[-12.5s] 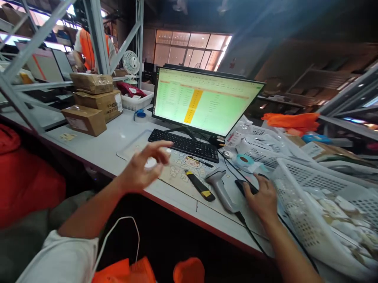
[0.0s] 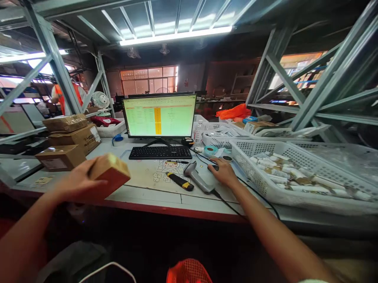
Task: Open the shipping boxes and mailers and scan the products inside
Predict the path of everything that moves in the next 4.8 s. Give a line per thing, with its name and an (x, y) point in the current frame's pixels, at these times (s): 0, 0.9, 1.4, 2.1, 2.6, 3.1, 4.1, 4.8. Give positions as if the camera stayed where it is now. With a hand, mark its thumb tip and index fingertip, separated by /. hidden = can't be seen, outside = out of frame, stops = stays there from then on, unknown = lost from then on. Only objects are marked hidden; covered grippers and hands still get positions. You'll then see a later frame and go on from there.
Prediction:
small taped cardboard box: hidden (144, 167) (145, 166) (145, 166) (157, 175) (156, 175) (148, 167) (149, 167)
gray barcode scanner: (198, 178) (198, 178) (198, 178) (197, 177) (196, 167) (197, 170) (200, 175) (200, 175)
right hand: (208, 163)/(208, 159) (214, 173)/(215, 167) (213, 173)/(216, 166) (200, 172)/(203, 167) (194, 172)/(198, 172) unknown

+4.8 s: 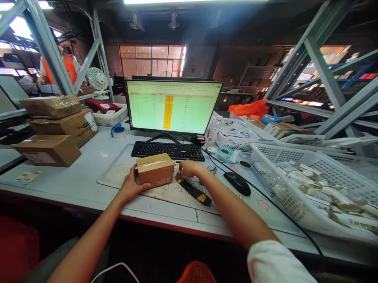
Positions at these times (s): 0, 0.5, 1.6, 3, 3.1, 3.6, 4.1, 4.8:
small taped cardboard box: (155, 171) (159, 174) (148, 173) (142, 183) (142, 184) (139, 186) (148, 181) (141, 192)
black and yellow utility knife: (194, 191) (186, 177) (192, 176) (165, 179) (163, 179) (172, 178) (180, 177) (172, 169)
left hand: (150, 184)/(137, 163) (150, 190)/(139, 163) (148, 187)/(133, 168) (146, 193)/(146, 172) (147, 194)/(146, 173) (143, 194)/(140, 176) (141, 194)/(123, 170) (149, 200)/(142, 178)
right hand: (177, 175)/(180, 170) (177, 159)/(176, 164) (179, 174)/(173, 174) (161, 178)/(156, 172) (163, 181)/(157, 175) (164, 191)/(158, 187) (175, 179)/(168, 175) (141, 195)/(139, 184)

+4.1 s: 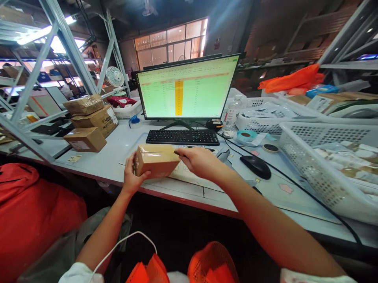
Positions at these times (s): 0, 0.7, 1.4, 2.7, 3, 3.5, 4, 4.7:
small taped cardboard box: (157, 160) (153, 171) (165, 165) (171, 164) (167, 165) (164, 168) stops
black and yellow utility knife: (182, 153) (173, 147) hidden hidden hidden hidden (215, 176) (215, 176)
round white container in plastic wrap: hidden hidden hidden hidden (164, 162) (164, 162) (173, 166) (173, 161)
left hand: (150, 169)/(136, 151) (159, 177)/(154, 160) (157, 173)/(148, 154) (164, 168)/(164, 166) (162, 179)/(164, 178) (156, 154)/(155, 153) (166, 170)/(166, 165) (165, 163)/(172, 158)
right hand: (179, 157)/(174, 154) (150, 169)/(149, 162) unknown

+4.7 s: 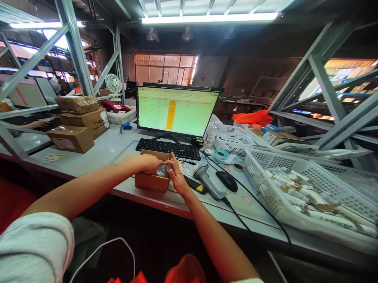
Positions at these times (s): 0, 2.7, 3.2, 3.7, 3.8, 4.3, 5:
round white container in plastic wrap: (162, 169) hidden hidden (125, 162) (125, 162) (124, 162) (132, 167)
small bottle with white cap: hidden hidden hidden (148, 164) (150, 164) (164, 156) (169, 160)

